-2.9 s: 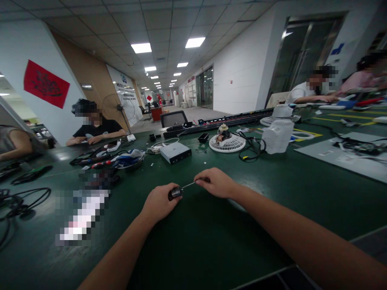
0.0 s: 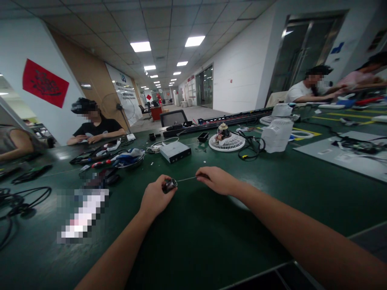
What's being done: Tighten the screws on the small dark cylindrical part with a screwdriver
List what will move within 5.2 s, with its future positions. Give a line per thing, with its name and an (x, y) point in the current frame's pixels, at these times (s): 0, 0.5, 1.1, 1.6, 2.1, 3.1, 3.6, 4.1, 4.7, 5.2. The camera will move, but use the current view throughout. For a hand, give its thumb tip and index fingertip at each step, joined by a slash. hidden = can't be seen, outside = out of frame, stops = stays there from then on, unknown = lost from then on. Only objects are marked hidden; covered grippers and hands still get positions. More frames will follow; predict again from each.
small dark cylindrical part: (169, 185) (171, 186) (174, 189) (174, 190) (174, 189) (179, 192) (180, 192) (181, 195) (178, 193) (173, 190)
screwdriver: (195, 177) (196, 176) (195, 178) (196, 181) (196, 182) (195, 177) (192, 176) (192, 178) (188, 183) (194, 185)
small round metal end cap: (175, 184) (177, 185) (180, 187) (181, 189) (190, 189) (186, 190) (187, 191) (186, 194) (184, 192) (179, 189)
left hand: (176, 189)/(173, 182) (176, 191)/(174, 184) (178, 194)/(178, 186) (179, 194)/(179, 186) (178, 193)/(179, 185) (183, 198)/(185, 190) (185, 199)/(186, 189) (186, 203)/(188, 192) (183, 200)/(184, 189) (178, 194)/(177, 186)
right hand: (198, 178)/(196, 179) (198, 177)/(195, 177) (196, 178)/(193, 179) (196, 179)/(193, 182) (195, 180)/(194, 183) (187, 191)/(189, 184) (188, 192)/(192, 189) (189, 194)/(198, 190) (187, 186)/(196, 191) (194, 182)/(202, 186)

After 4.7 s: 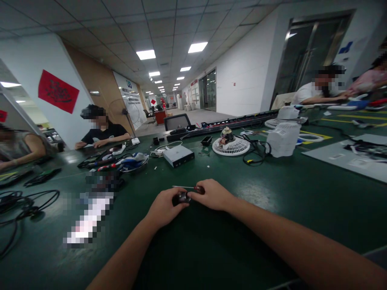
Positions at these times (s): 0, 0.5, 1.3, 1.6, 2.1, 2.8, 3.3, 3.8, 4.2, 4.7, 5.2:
small dark cylindrical part: (181, 198) (176, 195) (179, 197) (178, 196) (177, 196) (179, 197) (179, 197) (181, 197) (173, 192) (180, 195) (184, 199)
screwdriver: (191, 188) (198, 190) (199, 187) (199, 186) (199, 190) (200, 189) (200, 189) (200, 192) (198, 180) (196, 177) (194, 183)
small round metal end cap: (187, 197) (183, 194) (185, 196) (184, 195) (183, 196) (184, 197) (184, 196) (198, 202) (198, 202) (194, 199) (190, 196)
left hand: (186, 206)/(187, 195) (182, 200)/(181, 191) (184, 203)/(184, 194) (183, 202)/(184, 193) (183, 202)/(184, 193) (183, 203)/(184, 194) (184, 202)/(184, 193) (184, 201)/(185, 193) (177, 194)/(175, 189) (184, 200)/(183, 192) (191, 206)/(191, 195)
right hand: (190, 192)/(200, 197) (197, 187)/(205, 192) (198, 184)/(207, 190) (197, 184)/(205, 191) (196, 187)/(207, 195) (197, 186)/(208, 196) (197, 185)/(208, 195) (196, 187)/(207, 195) (194, 193)/(204, 192) (198, 195)/(195, 191) (192, 196)/(193, 192)

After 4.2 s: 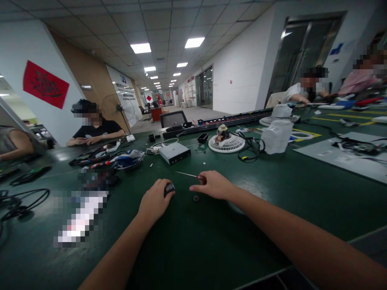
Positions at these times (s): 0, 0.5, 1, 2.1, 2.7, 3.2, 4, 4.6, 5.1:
small dark cylindrical part: (169, 188) (176, 192) (180, 195) (173, 192) (169, 189) (178, 195) (180, 195) (183, 199) (171, 190)
screwdriver: (194, 176) (193, 173) (190, 179) (192, 186) (196, 180) (190, 185) (190, 183) (192, 190) (196, 178)
small round metal end cap: (196, 198) (191, 195) (186, 193) (179, 191) (201, 201) (185, 194) (185, 192) (189, 200) (176, 190)
left hand: (173, 191)/(172, 185) (180, 197)/(180, 188) (187, 203)/(187, 192) (177, 197)/(177, 187) (173, 193)/(172, 185) (184, 202)/(184, 190) (187, 201)/(187, 190) (187, 207)/(191, 194) (176, 194)/(175, 184)
right hand: (190, 189)/(200, 189) (194, 191)/(191, 187) (189, 192)/(189, 188) (195, 186)/(190, 184) (195, 194)/(203, 191) (190, 195)/(197, 193) (187, 191)/(196, 193) (191, 197)/(198, 195) (197, 182)/(198, 184)

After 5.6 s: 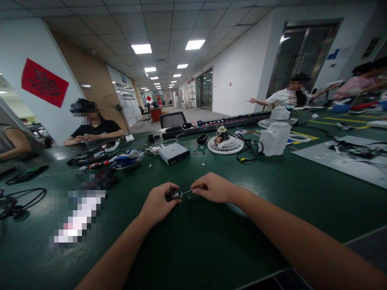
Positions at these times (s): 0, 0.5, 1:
small dark cylindrical part: (174, 194) (167, 190) (179, 198)
left hand: (179, 200)/(180, 190) (171, 194)/(170, 186) (185, 206)/(186, 194)
right hand: (194, 190)/(191, 191) (191, 198)/(199, 195) (188, 198)/(188, 194)

